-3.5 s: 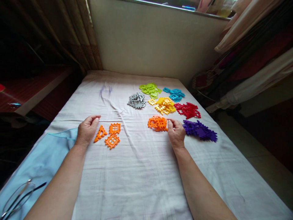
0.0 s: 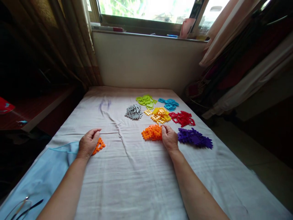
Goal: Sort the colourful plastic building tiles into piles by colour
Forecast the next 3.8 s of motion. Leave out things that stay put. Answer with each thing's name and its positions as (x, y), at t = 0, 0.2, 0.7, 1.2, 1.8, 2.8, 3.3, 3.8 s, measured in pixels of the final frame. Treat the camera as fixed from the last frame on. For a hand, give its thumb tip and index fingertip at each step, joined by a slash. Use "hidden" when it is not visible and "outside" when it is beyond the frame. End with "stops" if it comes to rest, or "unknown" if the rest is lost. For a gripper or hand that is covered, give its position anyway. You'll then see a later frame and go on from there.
orange triangle tile: (99, 145) (101, 145) (108, 145) (131, 149) (131, 148) hidden hidden hidden
pile of purple tiles: (195, 138) (195, 138) (195, 138) (195, 138) (195, 138) (188, 136) (158, 140) (129, 145)
pile of orange tiles: (152, 133) (152, 133) (152, 133) (152, 133) (152, 133) (152, 133) (145, 133) (116, 140)
left hand: (98, 132)/(101, 131) (101, 134)/(103, 132) (107, 140)/(109, 136) (124, 137)/(129, 135) (112, 137)/(110, 132) (113, 140)/(113, 135) (113, 139)/(112, 134) (109, 137)/(108, 130)
right hand: (163, 127)/(160, 127) (163, 128)/(161, 126) (170, 128)/(165, 127) (138, 148)/(137, 142) (129, 153)/(129, 145) (200, 129)/(198, 130) (159, 125)/(159, 123) (122, 130)/(122, 122)

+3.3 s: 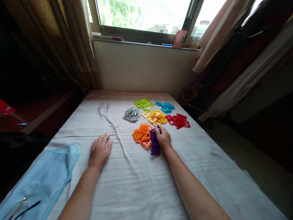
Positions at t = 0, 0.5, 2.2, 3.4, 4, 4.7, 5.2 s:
pile of purple tiles: (155, 142) (127, 147) (122, 159) (122, 159) (122, 159) hidden hidden
pile of orange tiles: (142, 135) (113, 143) (109, 150) (109, 150) (109, 150) hidden hidden
heap of mixed-colour tiles: hidden hidden (145, 122) (139, 128) (132, 137) (133, 138) (130, 126)
right hand: (155, 127)/(155, 125) (119, 132)/(120, 124) (150, 103)/(152, 104) (158, 105)/(159, 104) (127, 116)/(127, 113) (145, 138)/(151, 127) (130, 118)/(134, 111)

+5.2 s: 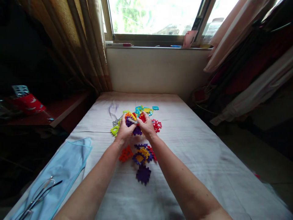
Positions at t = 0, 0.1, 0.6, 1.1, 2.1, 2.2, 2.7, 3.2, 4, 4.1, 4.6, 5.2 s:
heap of mixed-colour tiles: (136, 125) (136, 125) (137, 138) (136, 129) (137, 128) (136, 131) (137, 135) (136, 130) (135, 133) (135, 133) (138, 134) (137, 131)
yellow solid square tile: hidden hidden hidden hidden (149, 168) (149, 168) (143, 161) (147, 149) stops
orange square window tile: hidden hidden hidden (128, 169) (128, 169) (128, 169) (131, 163) (126, 167) stops
left hand: (137, 123)/(126, 113) (133, 118)/(121, 109) (134, 181)/(130, 151) (136, 139)/(137, 132) (137, 118)/(128, 110) (134, 119)/(124, 109) (134, 166)/(132, 145) (139, 123)/(137, 116) (132, 112)/(127, 110) (133, 111)/(128, 109) (128, 135)/(126, 124) (123, 137)/(121, 125)
right hand: (136, 118)/(141, 111) (140, 111)/(145, 106) (148, 182)/(147, 150) (137, 139)/(137, 130) (136, 115)/(140, 108) (142, 113)/(145, 107) (143, 162)/(144, 139) (139, 118)/(141, 109) (135, 110)/(138, 109) (134, 111)/(135, 112) (145, 122)/(143, 117) (150, 134)/(148, 126)

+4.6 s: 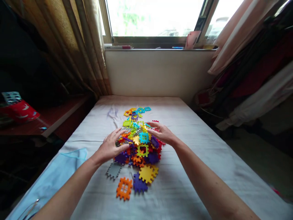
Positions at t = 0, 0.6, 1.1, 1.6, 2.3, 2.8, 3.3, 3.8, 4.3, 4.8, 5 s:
heap of mixed-colour tiles: (139, 145) (138, 140) (144, 140) (145, 137) (145, 138) (144, 136) stops
orange square window tile: (124, 188) (124, 188) (124, 188) (124, 188) (130, 178) (131, 173) (134, 155) (134, 163) stops
grey solid square tile: (114, 170) (114, 170) (114, 170) (114, 170) hidden hidden (116, 149) (126, 146) (123, 149) stops
left hand: (128, 147)/(126, 133) (123, 148)/(121, 134) (134, 125)/(130, 122) (128, 115)/(124, 114) (136, 179)/(128, 155) (137, 158)/(126, 141) (138, 153)/(129, 140) (128, 157)/(123, 146) (99, 136)/(107, 132) stops
right hand: (147, 132)/(145, 125) (153, 144)/(150, 135) (157, 134)/(157, 130) (163, 132)/(160, 129) (159, 127)/(158, 124) (168, 136)/(164, 135) (164, 148)/(162, 145) (165, 145)/(162, 143) (159, 140)/(159, 141) (152, 148)/(153, 144) (150, 153)/(151, 143)

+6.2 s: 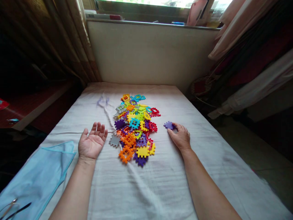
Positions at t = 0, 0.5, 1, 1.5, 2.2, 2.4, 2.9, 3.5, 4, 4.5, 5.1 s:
purple window tile: (142, 141) (142, 141) (141, 143) (166, 125) (173, 125) (172, 126) (172, 126) (172, 126) (172, 126) (172, 126) hidden
purple solid square tile: (141, 160) (141, 160) (141, 160) (141, 160) (141, 160) (141, 160) (141, 160) (141, 160) (140, 160) (141, 164) (173, 117)
yellow solid square tile: (142, 152) (142, 152) (142, 152) (142, 152) (142, 152) (142, 152) (142, 152) (136, 155) (128, 161) stops
right hand: (169, 129)/(171, 124) (154, 134)/(152, 134) (143, 147)/(142, 141) (168, 128)/(169, 123) (174, 128)/(177, 125) (175, 128)/(177, 124) (160, 132)/(158, 132) (143, 154)/(139, 151) (145, 165)/(136, 157) (144, 172)/(141, 159) (170, 117)/(175, 114)

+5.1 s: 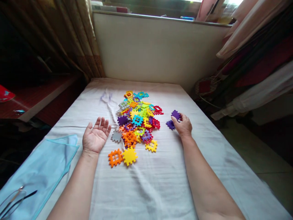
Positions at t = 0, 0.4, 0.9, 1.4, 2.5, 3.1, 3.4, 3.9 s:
purple solid square tile: (176, 116) (175, 119) (175, 121) (175, 122) hidden hidden hidden hidden
purple lattice tile: (146, 136) (146, 136) (146, 136) (147, 135) (175, 121) stops
left hand: (92, 123)/(98, 119) (92, 124)/(99, 119) (92, 124)/(99, 118) (99, 122)/(105, 119) stops
right hand: (173, 116)/(178, 113) (172, 120)/(177, 116) (174, 118)/(174, 116) (143, 138)/(147, 130) (170, 123)/(177, 118) (173, 122)/(176, 118) (146, 135)/(142, 134) (134, 146)/(131, 140)

